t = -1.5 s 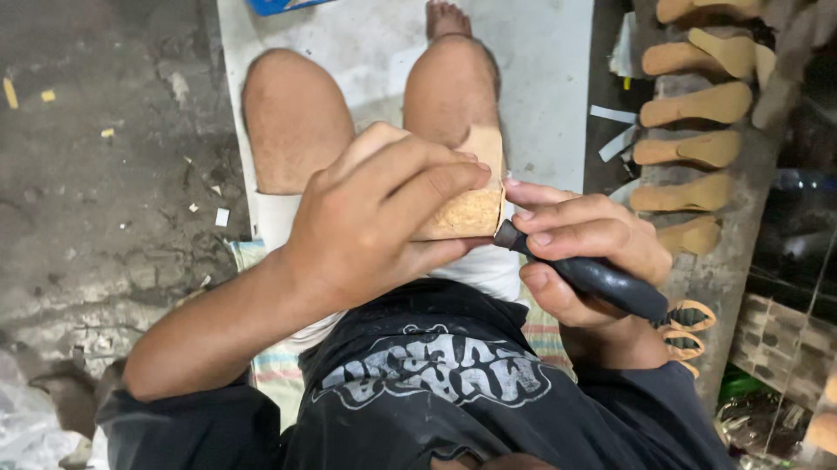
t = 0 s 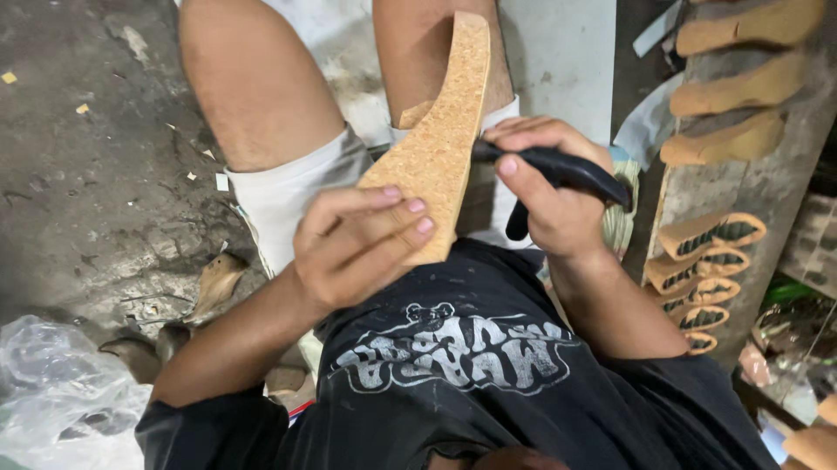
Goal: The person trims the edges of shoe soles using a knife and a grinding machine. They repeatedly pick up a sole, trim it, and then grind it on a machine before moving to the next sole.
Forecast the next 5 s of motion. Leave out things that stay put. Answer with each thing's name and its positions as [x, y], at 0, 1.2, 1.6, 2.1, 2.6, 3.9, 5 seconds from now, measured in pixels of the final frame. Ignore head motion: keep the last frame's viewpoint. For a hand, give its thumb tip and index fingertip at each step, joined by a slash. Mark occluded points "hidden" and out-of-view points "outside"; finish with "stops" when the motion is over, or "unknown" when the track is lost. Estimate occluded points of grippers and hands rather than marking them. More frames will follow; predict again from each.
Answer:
black hammer: [549, 172] [445, 158] [665, 151] [652, 151] [523, 111] [507, 244] [500, 207]
cork wedge with tan outsole attached: [438, 150] [298, 121] [349, 99] [360, 106] [359, 105] [381, 52] [710, 210]
left hand: [418, 235]/[417, 217] [285, 138]/[261, 110] [277, 102]/[256, 101] [287, 103]/[270, 101] [293, 106]/[274, 105] [248, 148]/[212, 93] [436, 159]/[430, 130]
right hand: [501, 161]/[504, 149] [349, 156]/[339, 142] [567, 139]/[573, 116] [512, 108]/[517, 98] [468, 95]/[472, 81] [485, 213]/[446, 165] [700, 199]/[740, 210]

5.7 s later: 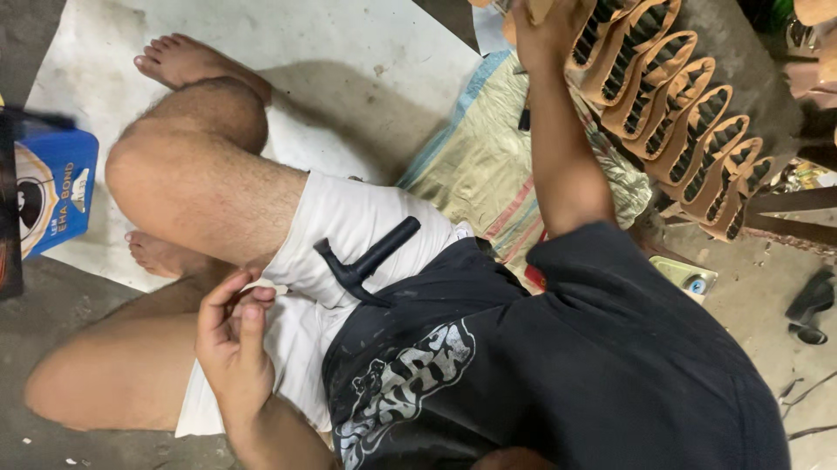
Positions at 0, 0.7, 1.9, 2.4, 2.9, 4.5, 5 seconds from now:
cork wedge with dark ribbed core: hidden [214, 252] hidden hidden [107, 469] outside outside
left hand: [254, 307]/[241, 282] [168, 403]/[136, 280] outside outside outside outside unknown
right hand: outside [338, 208]/[300, 215] unknown

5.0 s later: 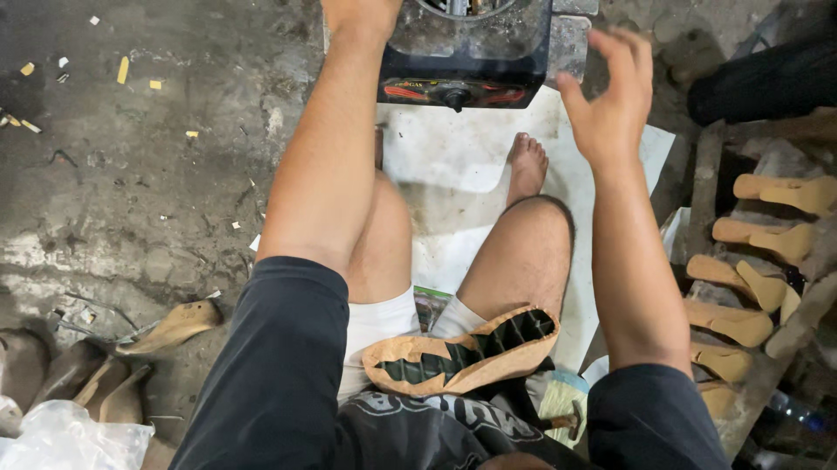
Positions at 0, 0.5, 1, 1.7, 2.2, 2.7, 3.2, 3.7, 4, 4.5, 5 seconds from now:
cork wedge with dark ribbed core: [460, 352] [460, 352] [554, 321] [548, 268] [529, 274] [526, 269] [521, 258] stops
thin tan rubber outsole: [580, 110] [679, 208] [720, 344] [574, 355] [566, 351] [524, 347] [516, 327] [522, 335] [516, 330] [516, 323] [586, 301]
right hand: [566, 88]/[594, 50] [723, 211]/[716, 192] [760, 345]/[755, 331] [597, 355]/[606, 323] [585, 353]/[595, 325] [537, 339]/[550, 313] [526, 323]/[541, 295] [526, 326]/[540, 297] [518, 322]/[535, 288] [523, 334]/[538, 309] [645, 322]/[641, 300]

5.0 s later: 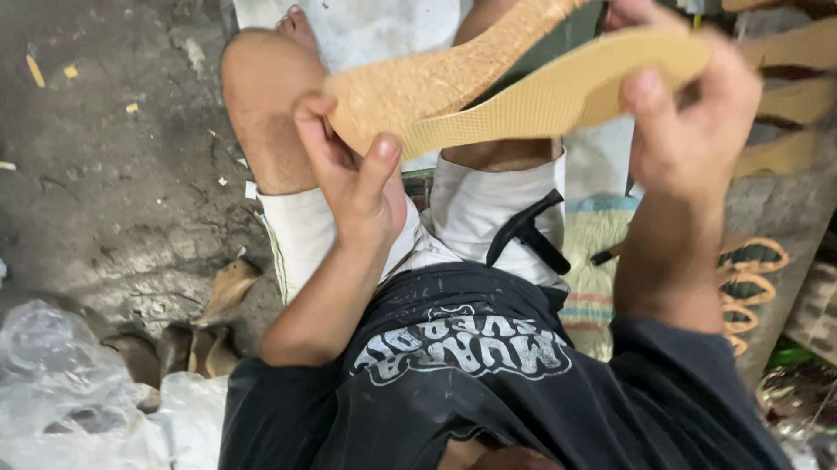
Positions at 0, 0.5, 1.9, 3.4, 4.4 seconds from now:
cork wedge with dark ribbed core: [432, 81] [459, 172] [454, 190] [470, 209] [459, 258]
thin tan rubber outsole: [549, 98] [489, 172] [479, 213] [478, 242] [458, 270]
left hand: [398, 151]/[337, 107] [500, 264]/[455, 172] [447, 196]/[451, 158] [456, 254]/[421, 191] [455, 254]/[448, 136]
right hand: [642, 89]/[639, 53] [508, 130]/[560, 124] [498, 192]/[497, 153] [518, 219]/[514, 169] [492, 265]/[482, 217]

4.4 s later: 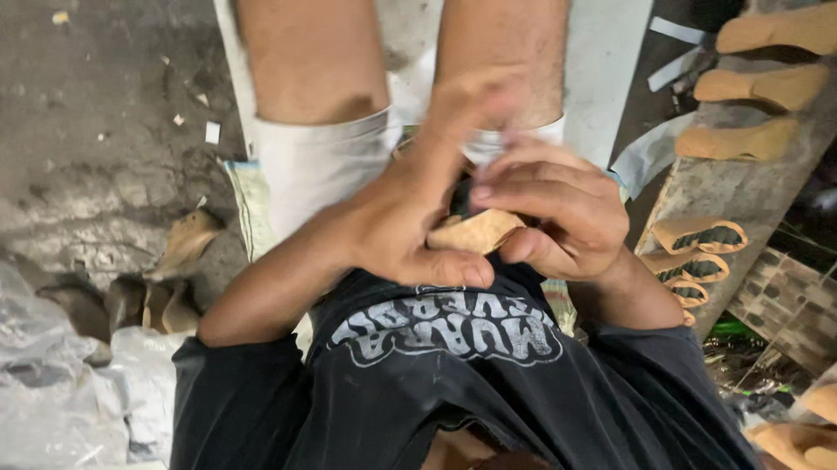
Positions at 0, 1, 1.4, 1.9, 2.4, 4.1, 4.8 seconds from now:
black hammer: hidden [542, 202] [532, 159] [527, 52] outside [572, 248] [577, 140]
cork wedge with dark ribbed core: [473, 232] [434, 146] [419, 145] [415, 147] [421, 153] hidden [479, 148]
thin tan rubber outsole: [471, 245] [454, 108] [439, 98] [441, 129] [449, 135] hidden [502, 147]
left hand: [489, 237]/[499, 78] [403, 36]/[423, 45] [394, 19]/[421, 28] [394, 12]/[420, 25] [398, 4]/[426, 18] unknown
right hand: [515, 246]/[505, 185] [495, 195]/[504, 184] [478, 149]/[488, 136] [434, 67]/[437, 45] [443, 20]/[444, 1] [525, 228]/[534, 220] [524, 122]/[531, 113]

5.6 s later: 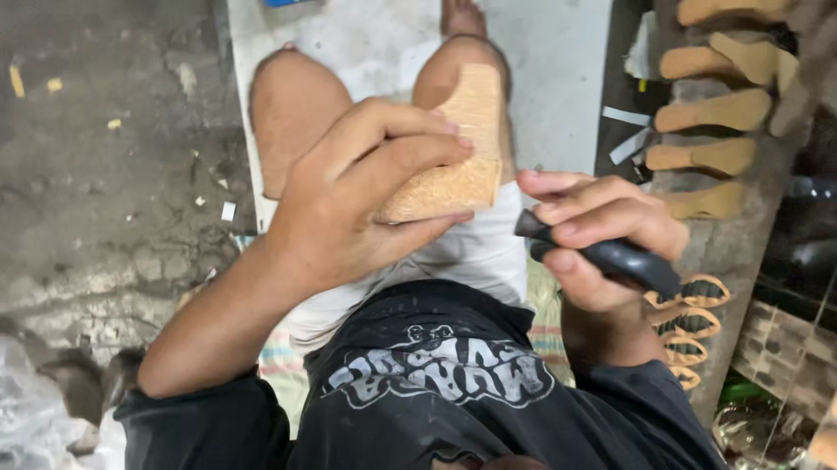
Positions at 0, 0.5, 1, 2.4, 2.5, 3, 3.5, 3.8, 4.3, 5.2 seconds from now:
black hammer: [602, 257] [596, 273] [592, 271] [540, 187] [514, 189] [692, 151] [680, 192] [628, 159] [492, 246] [508, 232]
cork wedge with dark ribbed core: [451, 163] [499, 150] [494, 160] [436, 117] [429, 120] [440, 117] [439, 118] [438, 124] [428, 88] [596, 134]
thin tan rubber outsole: [498, 170] [534, 157] [528, 165] [427, 145] [414, 144] [455, 139] [454, 140] [450, 145] [440, 82] hidden
left hand: [464, 223]/[457, 153] [498, 237]/[511, 219] [485, 242]/[501, 245] [385, 126]/[377, 115] [387, 132]/[378, 116] [379, 117]/[370, 118] [377, 117]/[367, 118] [375, 114]/[366, 119] [287, 67]/[308, 86] [590, 128]/[561, 28]
right hand: [559, 244]/[567, 220] [560, 251]/[564, 242] [549, 240]/[554, 229] [477, 167]/[483, 158] [453, 169]/[461, 158] [718, 170]/[694, 148] [662, 164]/[648, 132] [625, 141]/[610, 115] [516, 247]/[511, 202] [567, 248]/[631, 213]

